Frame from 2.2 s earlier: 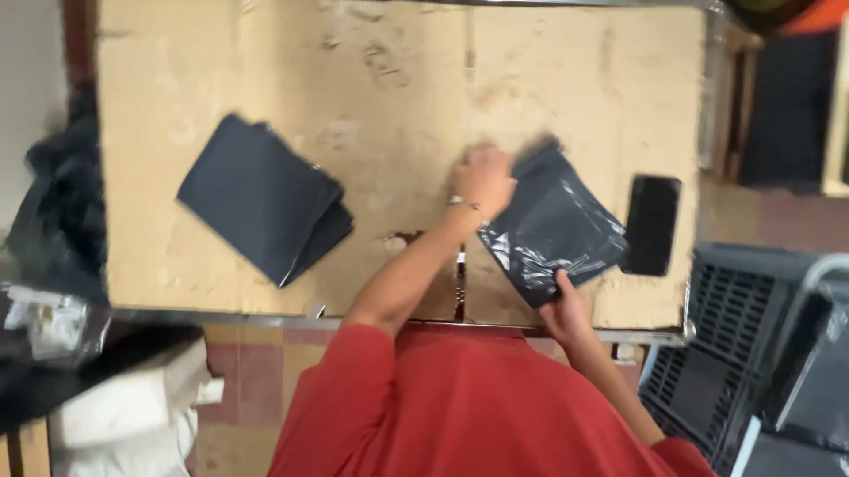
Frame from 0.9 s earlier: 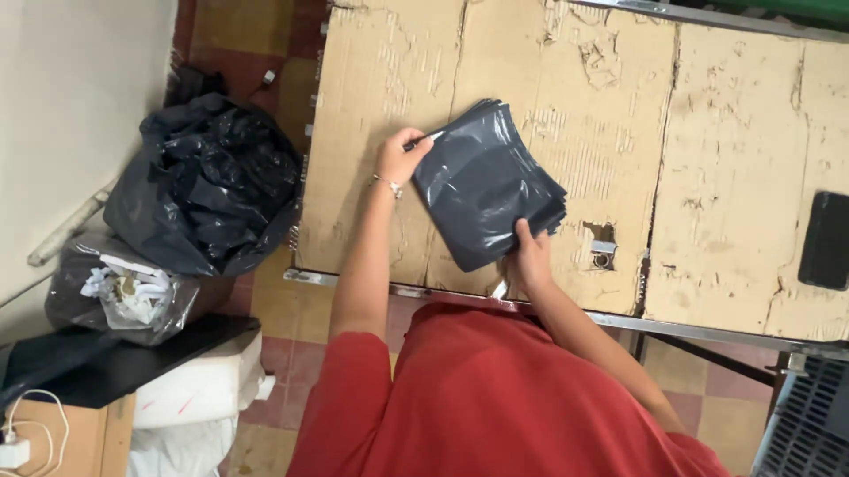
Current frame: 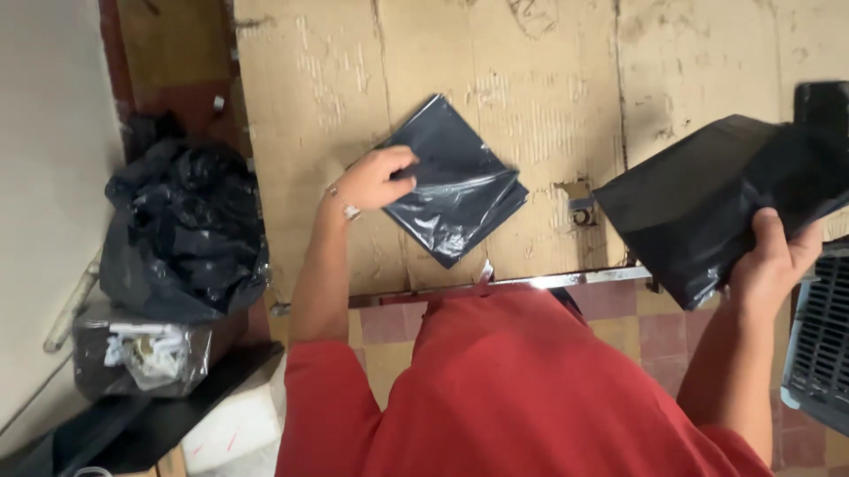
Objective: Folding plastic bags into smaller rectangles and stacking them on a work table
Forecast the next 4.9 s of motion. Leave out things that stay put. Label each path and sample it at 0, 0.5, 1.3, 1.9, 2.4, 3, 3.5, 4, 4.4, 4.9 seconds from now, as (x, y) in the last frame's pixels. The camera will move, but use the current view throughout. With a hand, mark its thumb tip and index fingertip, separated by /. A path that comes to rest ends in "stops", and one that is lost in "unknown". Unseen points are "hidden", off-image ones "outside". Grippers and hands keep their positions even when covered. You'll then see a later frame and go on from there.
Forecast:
folded black plastic bag: (716, 199) (612, 169) (457, 174) (642, 236) outside outside hidden hidden hidden hidden
black plastic bag: hidden outside outside outside outside outside outside outside (419, 59) (428, 162)
left hand: (410, 178)/(415, 159) (413, 130)/(405, 114) (412, 150)/(386, 128) (573, 211)/(579, 190) (797, 241)/(780, 229) (654, 257)/(647, 261) (428, 305)/(431, 302) (471, 217)/(470, 213) (426, 177)/(426, 174) (312, 323)/(284, 274)
right hand: (763, 212)/(789, 182) (654, 199)/(651, 180) (471, 235)/(477, 200) (597, 222)/(614, 181) outside outside (483, 24)/(495, 29) (447, 70)/(456, 68) (552, 118)/(548, 118) (629, 246)/(621, 237)

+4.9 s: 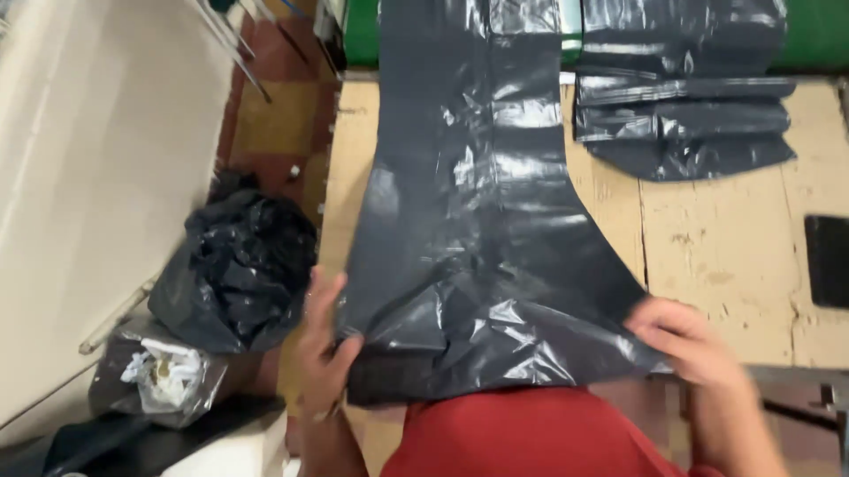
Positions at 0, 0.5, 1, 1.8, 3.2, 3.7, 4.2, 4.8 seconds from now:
black plastic bag: (478, 219) (477, 200) (478, 186) (478, 206) (483, 262) (499, 270) (448, 249) (445, 241)
left hand: (355, 335)/(343, 290) (354, 159)/(351, 153) (408, 155)/(394, 127) (405, 157)/(438, 158) (441, 342)/(430, 338) (435, 248)/(435, 254) (412, 228)/(401, 226) (570, 237)/(566, 241)
right hand: (643, 332)/(636, 323) (623, 153)/(621, 146) (558, 131)/(567, 130) (540, 151)/(542, 143) (454, 331)/(448, 304) (539, 303)/(528, 308) (632, 264)/(626, 259) (788, 123)/(797, 123)

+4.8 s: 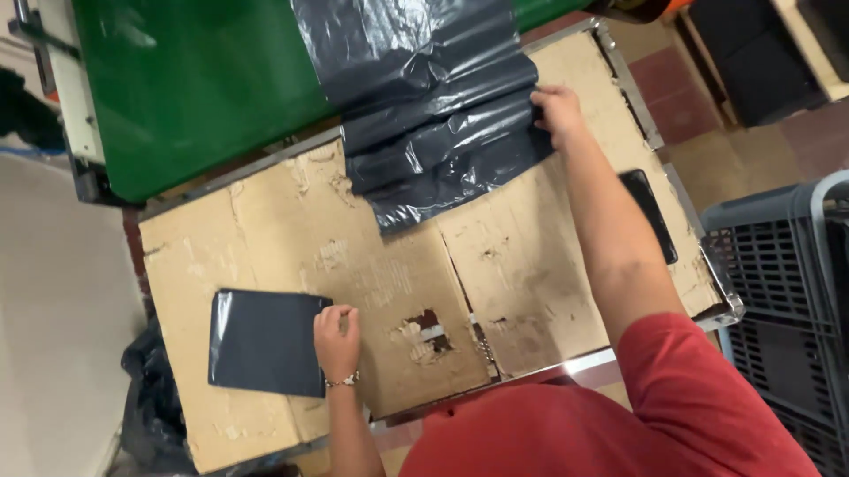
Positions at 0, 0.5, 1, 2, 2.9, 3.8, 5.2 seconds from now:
black plastic bag: (431, 99) (427, 122) (462, 196) (461, 208) (443, 192) (440, 234) (469, 289)
left hand: (352, 309)/(352, 314) (469, 313)/(467, 309) (349, 267)/(387, 255) (351, 192)/(337, 173) (388, 308)/(367, 308) (422, 352)/(403, 339) (354, 264)/(386, 258)
right hand: (530, 96)/(540, 91) (466, 198)/(476, 186) (584, 234)/(580, 230) (533, 115)/(544, 114) (579, 246)/(587, 248) (544, 322)/(541, 309) (573, 272)/(564, 262)

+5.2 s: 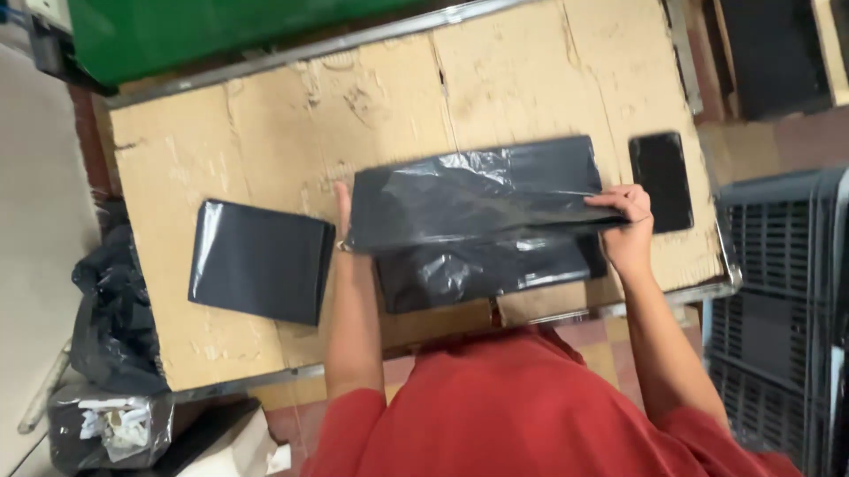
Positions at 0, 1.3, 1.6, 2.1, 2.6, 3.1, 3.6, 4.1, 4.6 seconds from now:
black plastic bag: (480, 219) (485, 229) (491, 228) (486, 237) (493, 235) (529, 257) (548, 240) (473, 275) (265, 244)
left hand: (359, 180)/(394, 179) (416, 292)/(409, 280) (434, 281)/(432, 274) (422, 260)/(424, 256) (419, 318)/(416, 304) (515, 306)/(500, 302) (494, 219)/(469, 214) (401, 307)/(376, 290) (207, 236)/(182, 240)
right hand: (594, 209)/(589, 196) (599, 260)/(599, 262) (616, 236)/(616, 233) (535, 281)/(551, 262) (588, 287)/(582, 273) (518, 331)/(514, 315) (583, 272)/(569, 273) (473, 273)/(480, 256) (312, 252)/(314, 240)

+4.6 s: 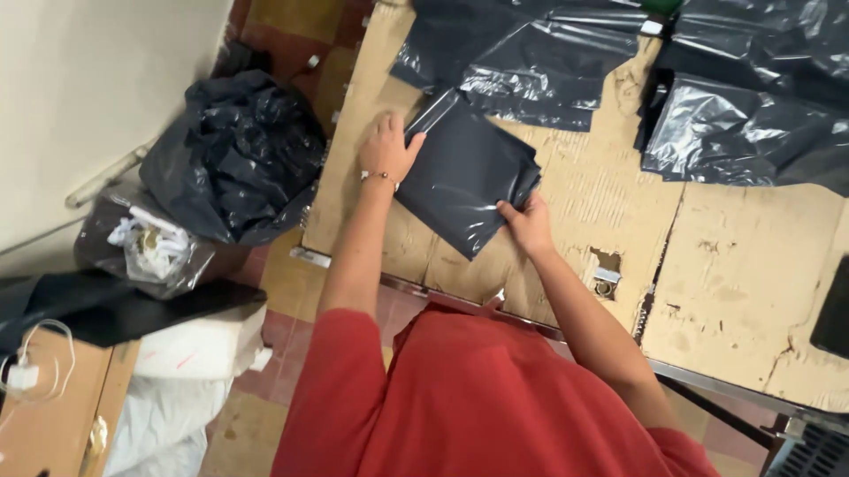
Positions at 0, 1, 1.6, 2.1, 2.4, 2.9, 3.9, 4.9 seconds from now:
black plastic bag: (467, 172) outside outside outside outside outside hidden hidden
black plastic bag: (524, 60) (524, 60) (524, 60) (524, 60) (524, 60) (524, 60) (524, 60) (500, 50)
left hand: (425, 137)/(399, 127) outside outside outside outside outside (585, 335)/(577, 337) (526, 163)/(527, 159)
right hand: (501, 203)/(508, 194) outside outside outside outside outside (651, 176)/(658, 156) (553, 82)/(547, 94)

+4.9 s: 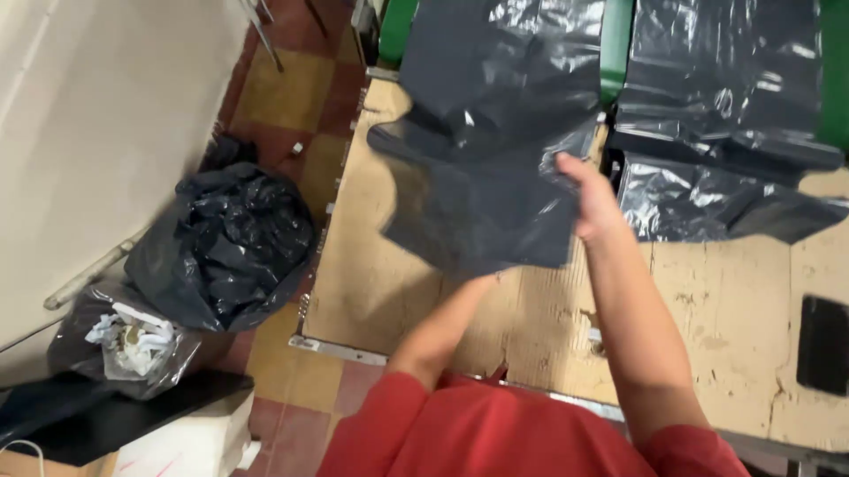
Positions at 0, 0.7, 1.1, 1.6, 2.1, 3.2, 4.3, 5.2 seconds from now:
black plastic bag: (491, 139) (485, 191) (481, 303) (465, 218) (466, 211) (467, 263) (510, 291) (446, 266)
black plastic bag: (723, 119) (723, 119) (723, 119) (723, 119) (723, 119) (723, 119) (723, 119) (690, 176)
left hand: (528, 234)/(526, 230) (383, 271)/(365, 250) (251, 410)/(333, 359) (399, 171)/(390, 147) (495, 212)/(491, 182) (393, 239)/(369, 211) (464, 266)/(445, 254) (627, 194)/(611, 192)
right hand: (546, 166)/(540, 176) (578, 283)/(601, 245) (712, 366)/(719, 358) (553, 160)/(561, 162) (538, 146)/(571, 135) (558, 321)/(545, 301) (551, 317)/(542, 329) (783, 251)/(790, 250)

